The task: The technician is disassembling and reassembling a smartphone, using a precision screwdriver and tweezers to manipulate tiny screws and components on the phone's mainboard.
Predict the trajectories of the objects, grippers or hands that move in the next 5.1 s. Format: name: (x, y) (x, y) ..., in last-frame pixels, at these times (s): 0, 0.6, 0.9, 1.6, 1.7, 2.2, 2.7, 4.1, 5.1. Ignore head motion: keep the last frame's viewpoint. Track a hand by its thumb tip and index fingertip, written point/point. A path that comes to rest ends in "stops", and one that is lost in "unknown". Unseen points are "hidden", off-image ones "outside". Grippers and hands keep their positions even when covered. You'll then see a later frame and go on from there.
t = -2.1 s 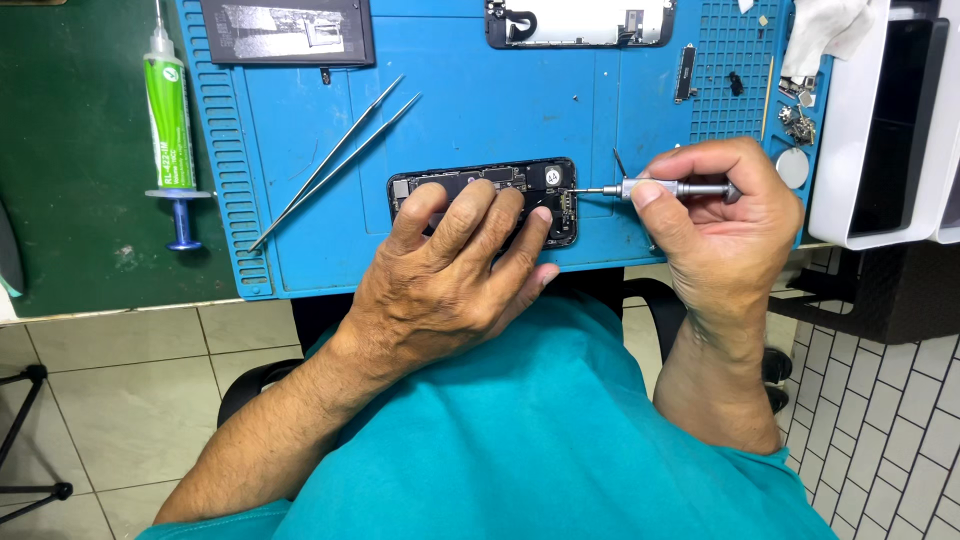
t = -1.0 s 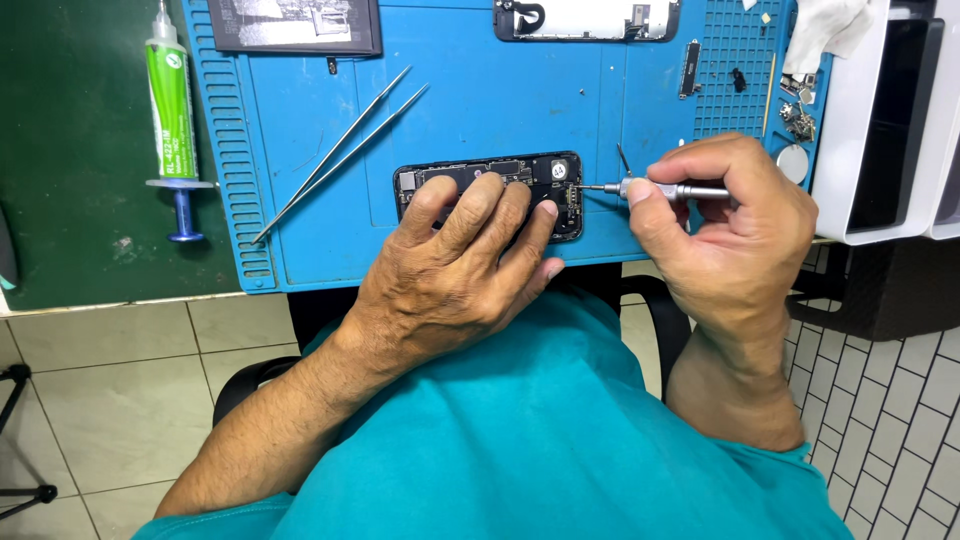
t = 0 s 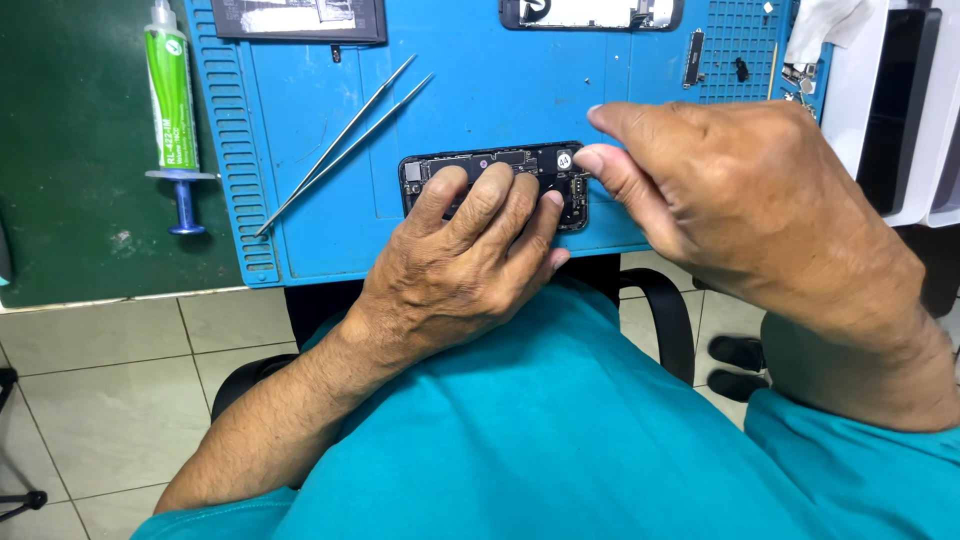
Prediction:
silver precision screwdriver: (637, 166) (641, 157) (652, 159) (679, 186) (677, 189) (671, 188) (668, 190) hidden (742, 177)
left hand: (570, 253)/(551, 196) (573, 255)/(555, 197) (572, 256)/(554, 197) (573, 248)/(559, 198) (574, 247)/(561, 200) (573, 249)/(560, 199) (573, 248)/(557, 200) (573, 253)/(558, 201) (589, 251)/(572, 180)
right hand: (591, 163)/(605, 124) (611, 181)/(604, 94) (627, 170)/(639, 148) (647, 181)/(666, 168) (641, 186)/(661, 176) (637, 184)/(658, 171) (633, 186)/(652, 176) (594, 196)/(596, 122) (734, 164)/(752, 148)

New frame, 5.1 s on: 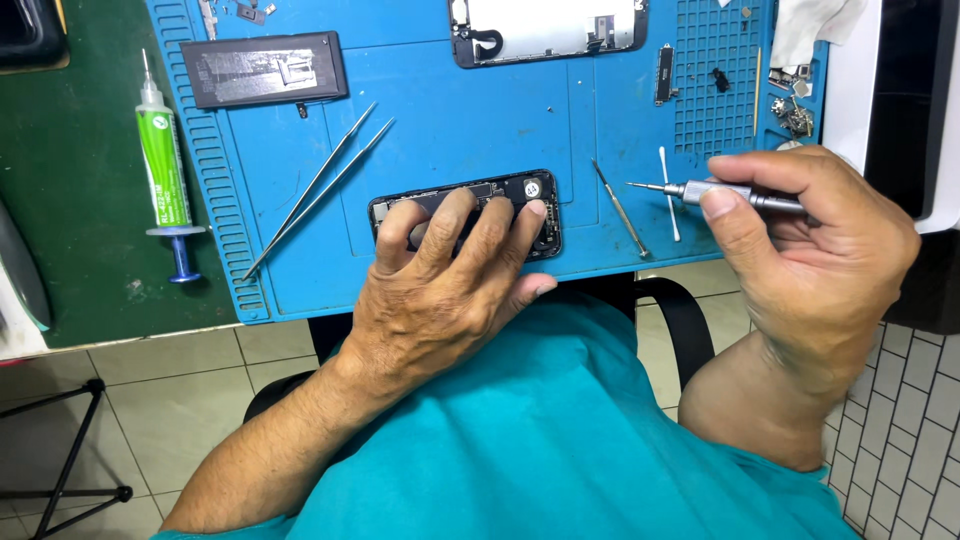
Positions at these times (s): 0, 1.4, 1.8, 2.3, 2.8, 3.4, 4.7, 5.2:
silver precision screwdriver: (717, 193) (785, 113) (784, 108) (777, 112) (640, 210) (630, 211) stops
right hand: (706, 181)/(726, 163) (782, 101)/(802, 91) (782, 99)/(796, 90) (776, 102)/(789, 93) (624, 212)/(645, 199) (615, 210)/(633, 201) stops

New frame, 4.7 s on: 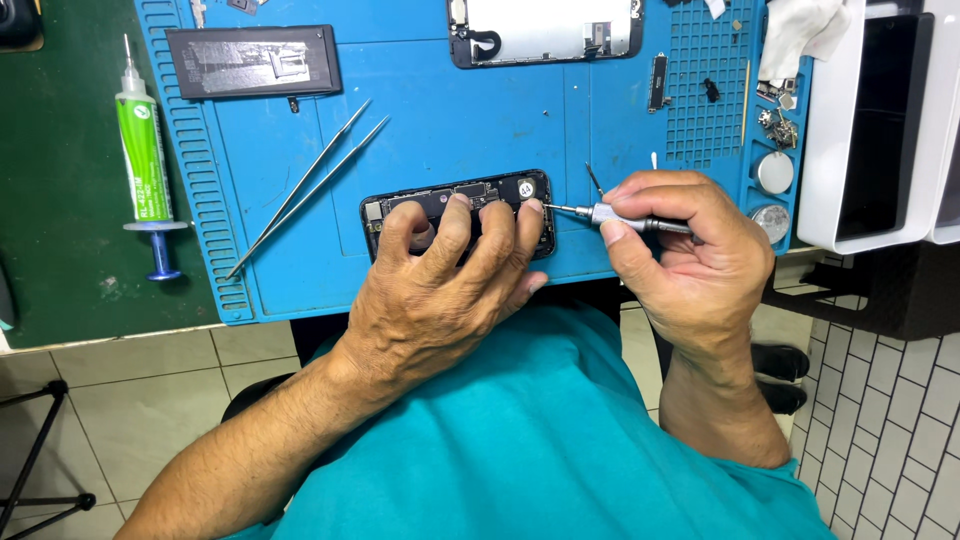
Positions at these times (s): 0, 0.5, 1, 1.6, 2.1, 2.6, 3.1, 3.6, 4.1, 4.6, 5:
silver precision screwdriver: (621, 219) (623, 217) (620, 217) (622, 215) (607, 215) (569, 202) (575, 200) (581, 199) (587, 197) (600, 195) (605, 194)
left hand: (546, 273)/(532, 201) (547, 273)/(535, 199) (546, 275)/(530, 204) (546, 276)/(525, 203) (547, 277)/(526, 205) (545, 286)/(517, 214) (544, 285)/(521, 207) stops
right hand: (605, 212)/(620, 206) (608, 212)/(625, 203) (605, 211)/(623, 205) (608, 209)/(624, 203) (596, 210)/(608, 201) (528, 232)/(549, 167) (550, 213)/(557, 159) (550, 215)/(559, 157) (576, 205)/(553, 161) (582, 206)/(570, 164) (584, 201)/(576, 165)

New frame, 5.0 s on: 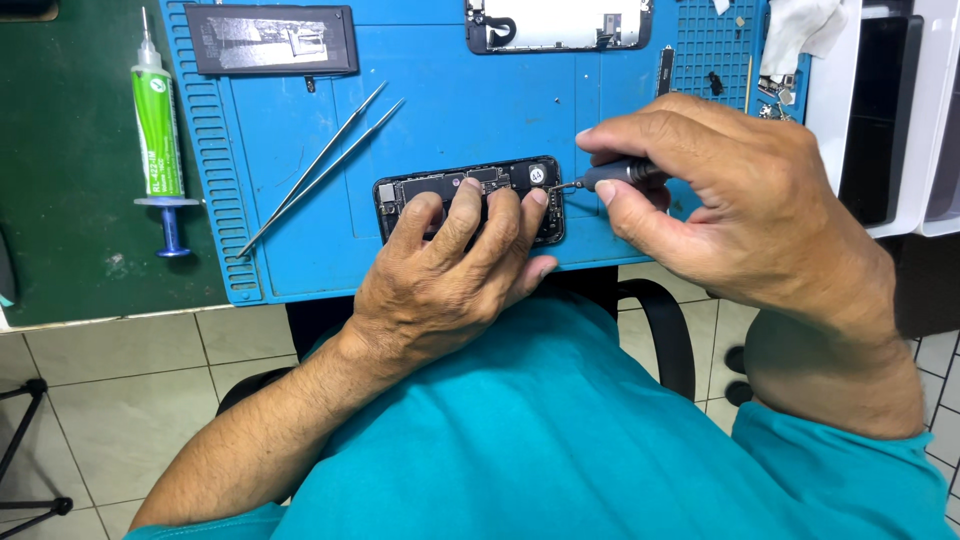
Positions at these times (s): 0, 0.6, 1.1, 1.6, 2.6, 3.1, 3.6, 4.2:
silver precision screwdriver: (618, 172) (646, 166) (637, 188) (635, 186) (633, 185) (608, 187) (610, 185) (624, 184)
long metal tweezers: (321, 168) (321, 168) (439, 197) (448, 203) stops
left hand: (557, 261)/(537, 191) (324, 167)/(298, 129) (414, 204)/(431, 180) (467, 190)/(491, 185) (468, 190)/(496, 181) (477, 192)/(500, 178) stops
right hand: (596, 180)/(591, 144) (621, 172)/(620, 130) (621, 189)/(633, 141) (619, 187)/(632, 140) (618, 185)/(628, 136) (592, 180)/(593, 166) (576, 177)/(599, 179) (583, 178)/(602, 171)

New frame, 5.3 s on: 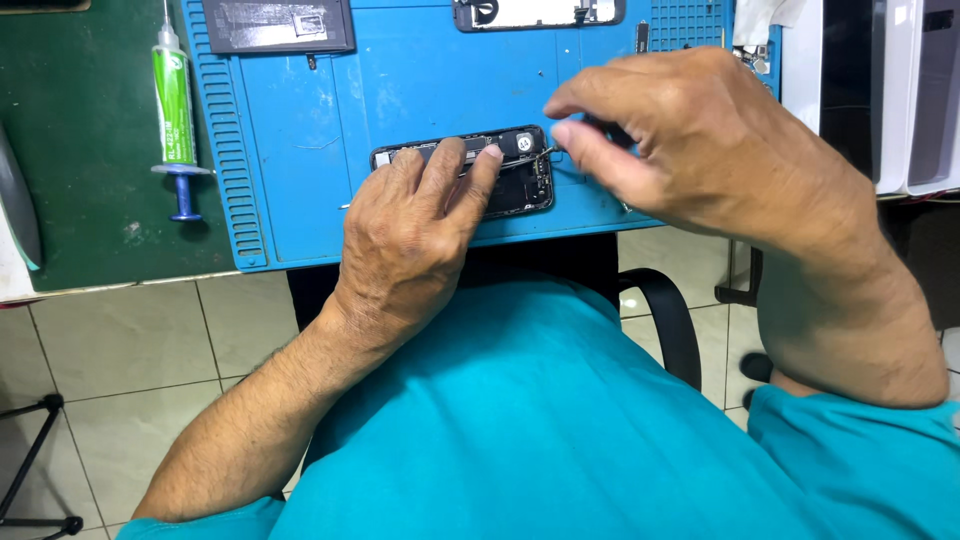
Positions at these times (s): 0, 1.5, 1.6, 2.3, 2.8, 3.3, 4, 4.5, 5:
silver precision screwdriver: (603, 133) (612, 133) (624, 121) (804, 106) (755, 83) (742, 74) (625, 157) (618, 158) (615, 159)
long metal tweezers: (447, 179) (447, 175) (446, 175) (581, 71) (589, 61) (549, 75) (419, 182) (412, 186) (409, 187)
left hand: (464, 168)/(490, 148) (466, 167)/(491, 144) (464, 164)/(490, 144) (613, 73)/(622, 62) (624, 73)/(640, 37) (568, 67)/(609, 33) (475, 176)/(451, 131) (462, 182)/(444, 134) (468, 177)/(443, 136)
right hand: (563, 130)/(554, 106) (582, 143)/(575, 120) (602, 129)/(595, 109) (815, 101)/(814, 94) (745, 74)/(762, 60) (725, 64)/(742, 50) (613, 139)/(624, 139) (607, 137)/(619, 143) (605, 138)/(617, 141)

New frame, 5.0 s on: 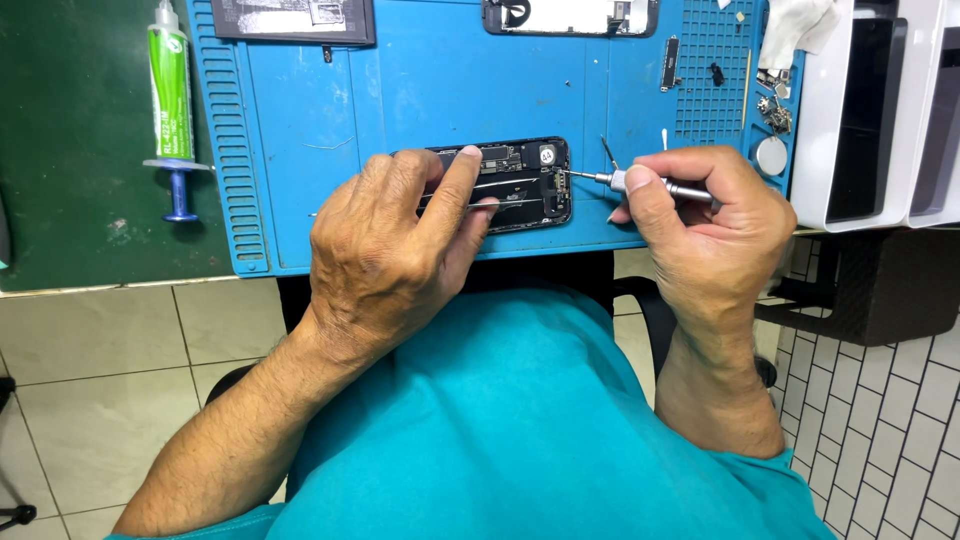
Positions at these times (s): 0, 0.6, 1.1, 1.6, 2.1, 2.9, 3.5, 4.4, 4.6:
long metal tweezers: (426, 199) (425, 201) (425, 201) (426, 200) (424, 201) (426, 204) (431, 195) (473, 212) (476, 213)
left hand: (487, 192)/(466, 149) (480, 192)/(466, 149) (478, 200)/(469, 153) (481, 199)/(469, 151) (480, 197)/(467, 153) (486, 194)/(469, 154) (489, 188)/(481, 152) (562, 238)/(535, 165) (565, 242)/(542, 169)
right hand: (633, 162)/(642, 165) (631, 162)/(642, 165) (629, 167)/(639, 167) (625, 172)/(640, 168) stops

